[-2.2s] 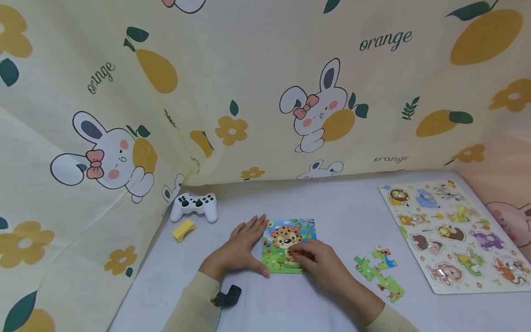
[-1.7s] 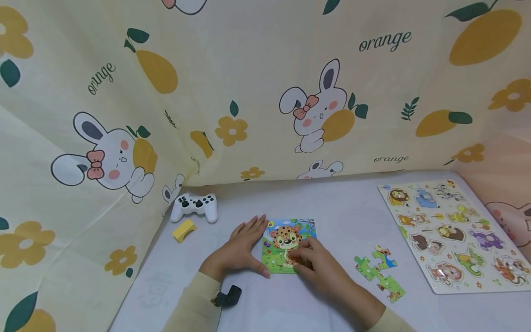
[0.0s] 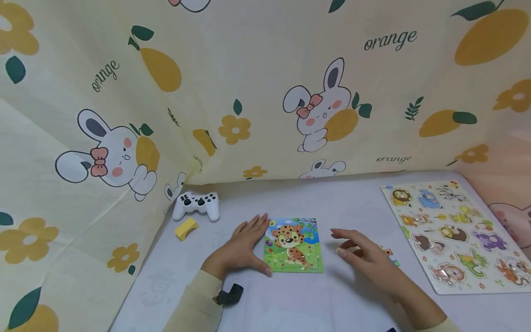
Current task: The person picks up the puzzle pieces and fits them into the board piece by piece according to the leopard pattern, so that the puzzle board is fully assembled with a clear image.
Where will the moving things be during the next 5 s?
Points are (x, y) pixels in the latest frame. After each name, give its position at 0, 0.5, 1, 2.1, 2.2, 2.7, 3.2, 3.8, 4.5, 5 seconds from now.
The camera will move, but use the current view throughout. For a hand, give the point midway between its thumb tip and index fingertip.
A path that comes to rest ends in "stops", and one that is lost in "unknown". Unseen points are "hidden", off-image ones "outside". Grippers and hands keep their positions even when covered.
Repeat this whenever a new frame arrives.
green grass puzzle piece: (368, 268) (368, 268) (367, 266) (344, 261) (337, 263) (312, 253) (282, 252) (277, 255) stops
right hand: (339, 240) (375, 232) (364, 264) (344, 255) (340, 254) (312, 251) (288, 245) (280, 249) (280, 252) (291, 238)

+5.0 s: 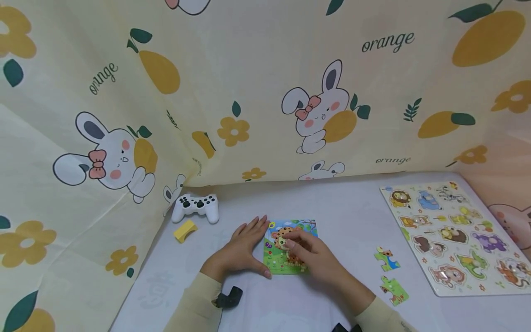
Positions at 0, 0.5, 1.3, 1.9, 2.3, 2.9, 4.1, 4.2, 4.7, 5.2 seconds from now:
blue and green puzzle piece: (387, 259) (387, 259) (387, 259) (383, 257) (381, 258) (368, 250) (313, 245) (310, 243) (306, 240) (306, 239)
right hand: (290, 240) (341, 224) (389, 225) (373, 251) (382, 258) (369, 246) (327, 243) (322, 242) (316, 241) (306, 255)

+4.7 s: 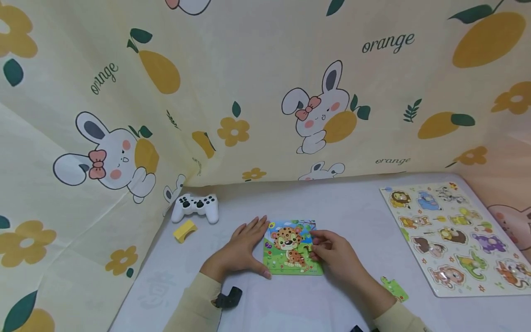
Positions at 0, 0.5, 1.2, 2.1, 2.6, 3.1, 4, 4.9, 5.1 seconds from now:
green puzzle piece with leopard tail: (395, 290) (395, 290) (395, 290) (395, 290) (395, 290) (395, 290) (392, 289) (338, 252) (326, 249)
right hand: (316, 241) (305, 255) (304, 258) (335, 229) (384, 229) (383, 261) (393, 292) (344, 251) (335, 247)

